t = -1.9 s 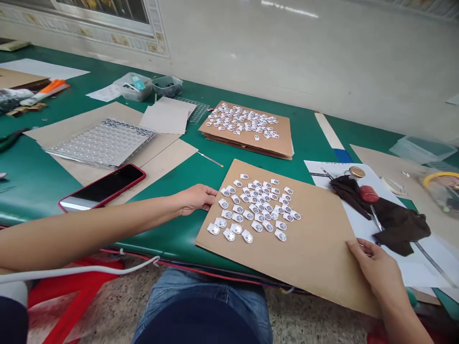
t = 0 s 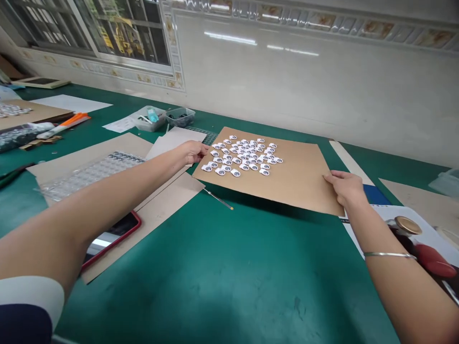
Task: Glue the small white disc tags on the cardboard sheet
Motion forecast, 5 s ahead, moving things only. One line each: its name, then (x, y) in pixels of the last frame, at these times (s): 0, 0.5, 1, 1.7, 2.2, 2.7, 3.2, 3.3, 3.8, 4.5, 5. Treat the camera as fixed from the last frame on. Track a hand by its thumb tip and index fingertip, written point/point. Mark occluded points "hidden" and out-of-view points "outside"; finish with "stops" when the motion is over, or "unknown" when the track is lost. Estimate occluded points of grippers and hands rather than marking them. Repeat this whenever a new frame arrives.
brown cardboard sheet with white tags: (267, 167) (268, 159) (277, 167) stops
left hand: (208, 155)/(215, 151) (221, 148)/(224, 146) (236, 182)/(242, 172) (275, 259)/(284, 214) (279, 261)/(284, 215) (277, 261)/(286, 215) (278, 263)/(284, 214) (278, 264)/(284, 214) (279, 264)/(285, 217) (278, 264)/(286, 216) (278, 265)/(287, 220)

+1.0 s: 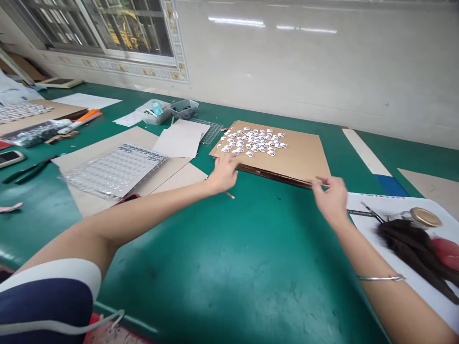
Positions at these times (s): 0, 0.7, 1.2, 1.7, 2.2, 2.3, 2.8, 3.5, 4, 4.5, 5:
left hand: (236, 173)/(242, 162) (271, 247)/(281, 203) (275, 249)/(282, 204) (273, 249)/(284, 205) (274, 250)/(281, 203) (274, 251)/(281, 203) (275, 251)/(283, 206) (274, 251)/(283, 205) (274, 252)/(284, 209) (273, 251)/(284, 208) (274, 257)/(285, 214)
right hand: (309, 187)/(309, 182) (265, 226)/(266, 222) (265, 228)/(268, 234) (263, 228)/(264, 237) (265, 226)/(265, 238) (264, 228)/(266, 239) (266, 233)/(267, 242) (265, 232)/(266, 241) (263, 234)/(265, 242) (266, 236)/(268, 243) (259, 237)/(267, 247)

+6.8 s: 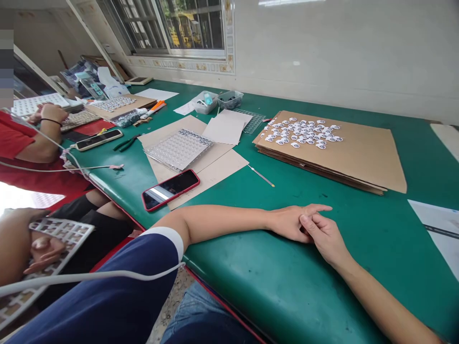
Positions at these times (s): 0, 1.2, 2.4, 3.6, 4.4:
left hand: (314, 241)/(331, 209) (316, 242)/(332, 206) (325, 261)/(337, 223) (323, 254)/(336, 220) (326, 237)/(337, 224)
right hand: (302, 218)/(303, 230) (299, 220)/(302, 232) (301, 218)/(306, 241) (300, 223)/(309, 241) (302, 219)/(303, 240)

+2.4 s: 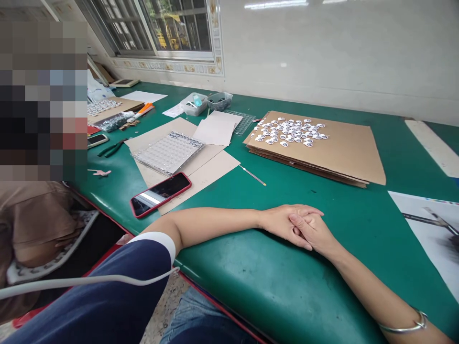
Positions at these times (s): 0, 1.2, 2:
left hand: (315, 254)/(325, 217) (312, 248)/(324, 215) (314, 231)/(325, 218)

